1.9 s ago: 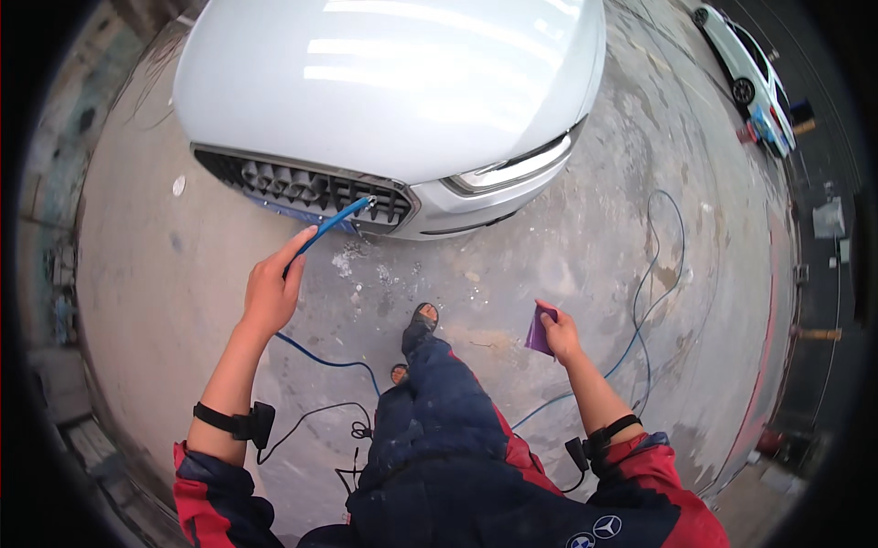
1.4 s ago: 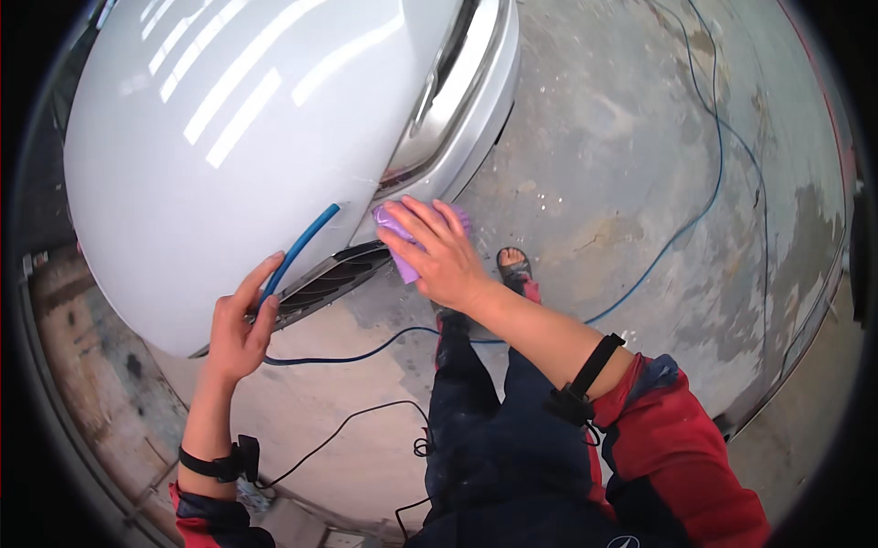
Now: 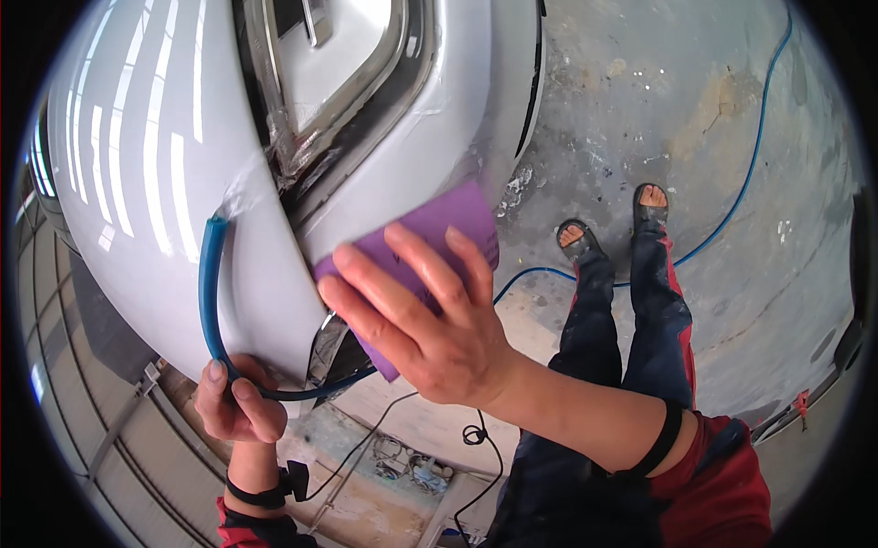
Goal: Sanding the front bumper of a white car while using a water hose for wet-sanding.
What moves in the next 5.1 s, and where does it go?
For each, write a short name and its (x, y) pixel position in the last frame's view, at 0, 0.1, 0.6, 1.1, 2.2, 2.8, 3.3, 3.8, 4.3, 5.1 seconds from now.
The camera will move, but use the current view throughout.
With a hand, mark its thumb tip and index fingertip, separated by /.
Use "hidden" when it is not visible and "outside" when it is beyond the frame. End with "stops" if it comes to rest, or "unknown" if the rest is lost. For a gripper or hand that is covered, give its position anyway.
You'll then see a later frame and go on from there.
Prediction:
blue water hose: (209, 301) (199, 304) (184, 325) (214, 309) (243, 302) (246, 300) (236, 303) (241, 314) (244, 314) (249, 306)
purple sandpaper sheet: (418, 260) (412, 244) (411, 184) (379, 197) (481, 118) (415, 210) (381, 224) (451, 156) (506, 50) (411, 226)
left hand: (238, 386)/(207, 358) (234, 389)/(202, 364) (231, 401)/(194, 374) (240, 392)/(214, 371) (250, 384)/(233, 367) (251, 385)/(231, 368) (253, 388)/(232, 373) (253, 390)/(234, 371) stops
right hand: (368, 321)/(335, 275) (359, 320)/(327, 276) (332, 284)/(329, 255) (346, 268)/(333, 241) (441, 140)/(426, 118) (373, 254)/(357, 226) (359, 252)/(338, 234) (406, 201)/(390, 185) (482, 74)/(456, 56) (403, 283)/(370, 246)

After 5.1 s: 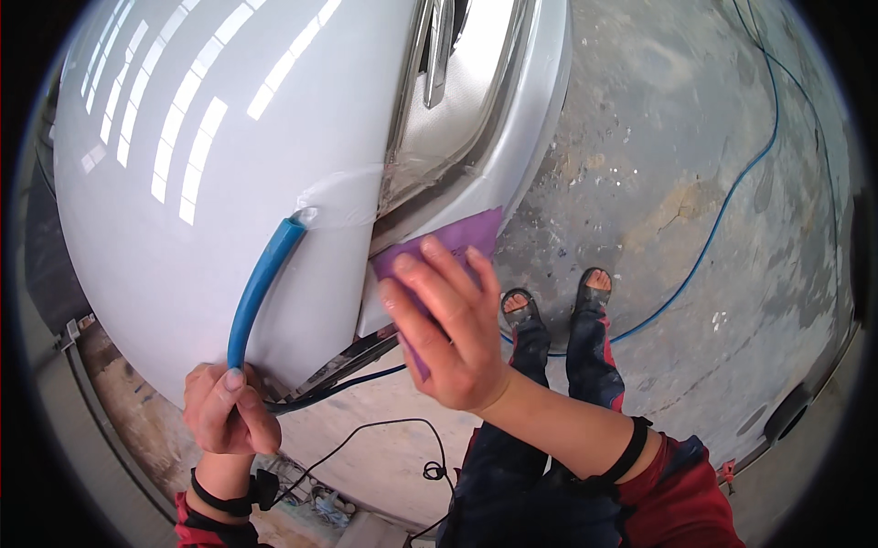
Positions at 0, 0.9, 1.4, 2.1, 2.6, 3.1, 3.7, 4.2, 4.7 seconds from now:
blue water hose: (250, 301) (224, 271) (238, 294) (198, 364) (226, 361) (358, 406) (390, 414) (281, 428) (210, 428)
purple sandpaper sheet: (436, 267) (442, 300) (462, 287) (401, 337) (436, 287) (382, 296) (541, 289) (429, 317) (454, 282)
left hand: (235, 385)/(232, 364) (219, 385)/(209, 358) (218, 381)/(217, 363) (195, 386)/(186, 355) (254, 408)/(236, 392) (396, 464)/(377, 461) (417, 466)/(401, 460) (324, 494)/(322, 480) (168, 412)/(145, 387)
right hand: (413, 314)/(399, 276) (410, 352)/(395, 324) (453, 314)/(409, 295) (380, 324)/(359, 335) (407, 303)/(438, 297) (357, 314)/(391, 303) (510, 290)/(501, 271) (440, 316)/(371, 323) (444, 266)/(404, 289)

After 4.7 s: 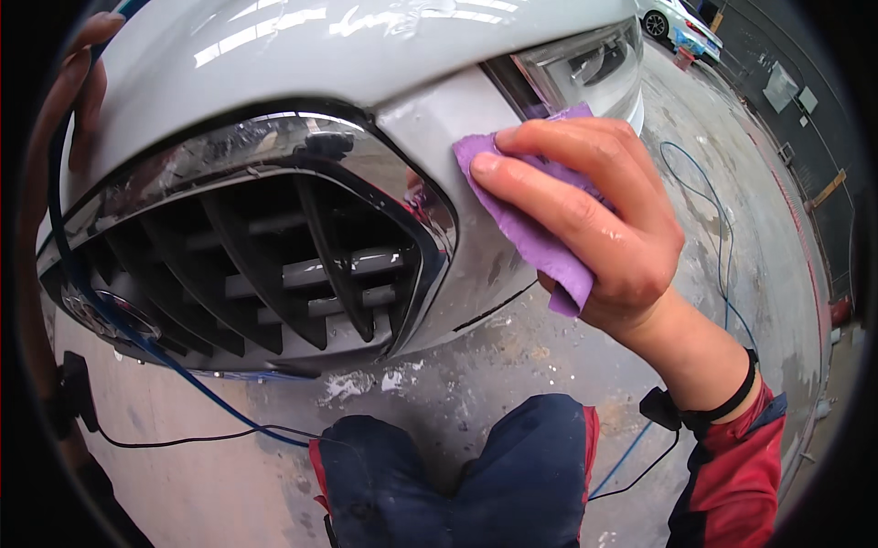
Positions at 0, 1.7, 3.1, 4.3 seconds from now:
blue water hose: (58, 164) (83, 202) (88, 131) (84, 204)
purple sandpaper sheet: (528, 205) (459, 189) (468, 180) (528, 191)
left hand: (80, 75)/(108, 36) (112, 49)/(140, 22) (109, 56)/(134, 32) (113, 61)/(143, 33)
right hand: (513, 201)/(497, 155) (448, 147)/(391, 107) (455, 150)/(411, 106) (477, 189)/(494, 163)

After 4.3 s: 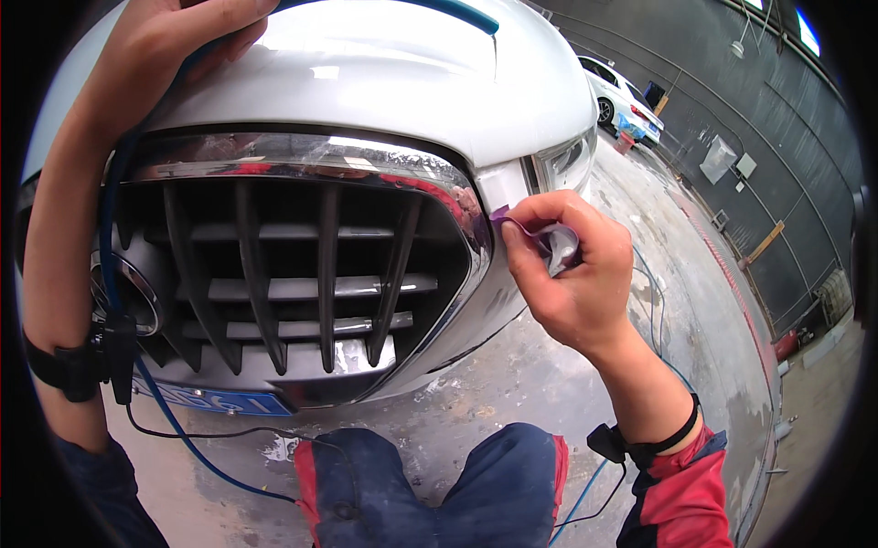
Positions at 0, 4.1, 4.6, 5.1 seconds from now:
blue water hose: (130, 140) hidden hidden (225, 276)
purple sandpaper sheet: (542, 238) (432, 376) (372, 406) (350, 406)
right hand: (507, 236)/(523, 220) (416, 356)/(426, 364) (365, 391)/(370, 398) (352, 392)/(351, 401)

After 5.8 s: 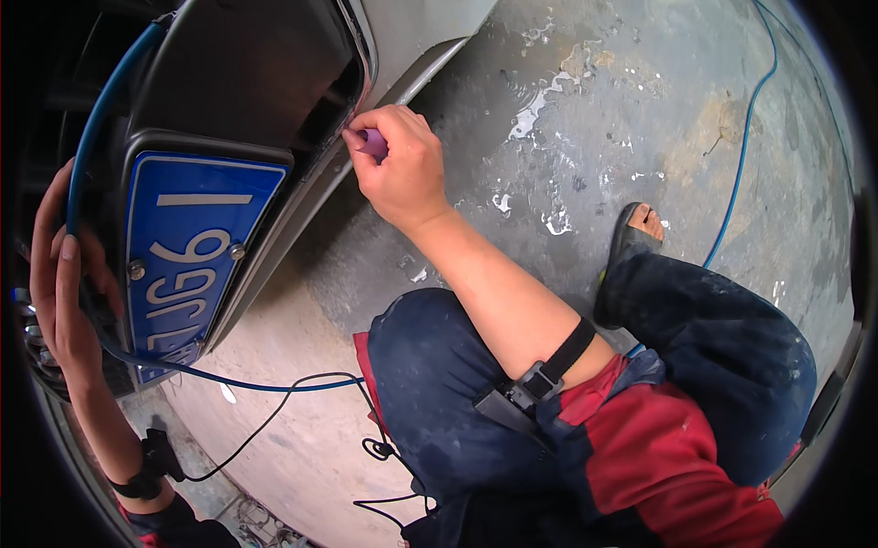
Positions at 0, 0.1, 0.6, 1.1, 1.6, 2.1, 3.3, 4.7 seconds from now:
blue water hose: (86, 140) (92, 141) (88, 147) (84, 153) (124, 145) (149, 77) (205, 86) (196, 89)
purple sandpaper sheet: (372, 142) (374, 143) (376, 138) (398, 124) (364, 152) (474, 106) (394, 82) (400, 143)
left hand: (67, 241)/(81, 180) (71, 248)/(79, 183) (76, 246)/(88, 186) (82, 244)/(83, 183) (90, 239)/(89, 174) (79, 200)/(119, 142) (177, 235)/(172, 169) (180, 210)/(189, 154)
right hand: (352, 135)/(359, 133) (352, 134)/(361, 132) (348, 137)/(360, 136) (372, 118)/(389, 117) (352, 146)/(356, 130) (489, 83)/(488, 75) (381, 64)/(393, 58) (403, 116)/(410, 123)

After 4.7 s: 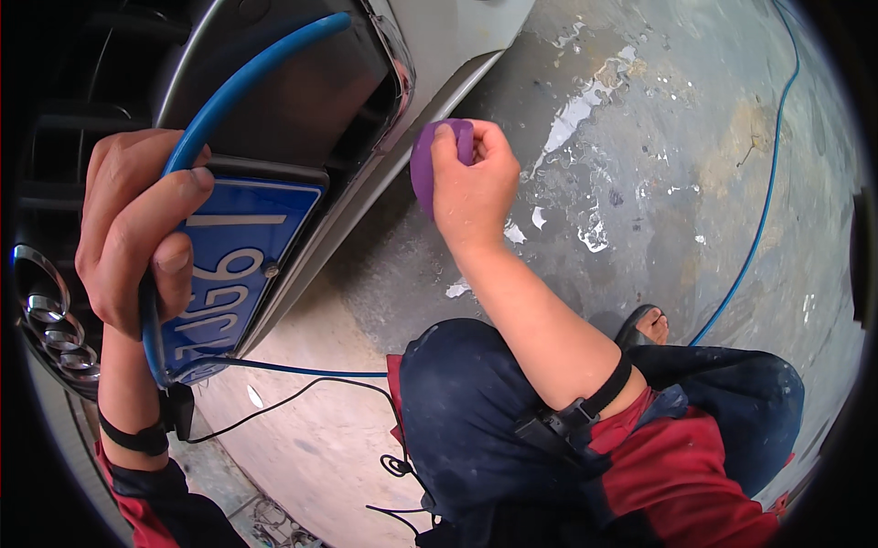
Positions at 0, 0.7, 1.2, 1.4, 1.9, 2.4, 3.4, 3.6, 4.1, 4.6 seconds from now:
blue water hose: (213, 110) (221, 91) (229, 87) (236, 84) (227, 85) (215, 75) (222, 79) (220, 94) (234, 80) (219, 80)
purple sandpaper sheet: (435, 158) (406, 166) (431, 156) (461, 135) (409, 163) (462, 98) (455, 38) (404, 102) (478, 27) (521, 57)
left hand: (201, 238)/(209, 177) (198, 237)/(205, 162) (191, 242)/(202, 175) (206, 228)/(209, 164) (194, 226)/(205, 162) (159, 243)/(171, 173) (169, 229)/(175, 170) (176, 233)/(178, 179) (185, 231)/(189, 176) (181, 225)/(182, 170)
right hand: (438, 129)/(445, 136) (392, 149)/(404, 153) (425, 133)/(439, 137) (474, 114)/(476, 115) (402, 148)/(409, 150) (454, 106)/(469, 81) (435, 51)/(474, 30) (372, 131)/(426, 82) (465, 40)/(486, 16) (549, 48)/(550, 45)

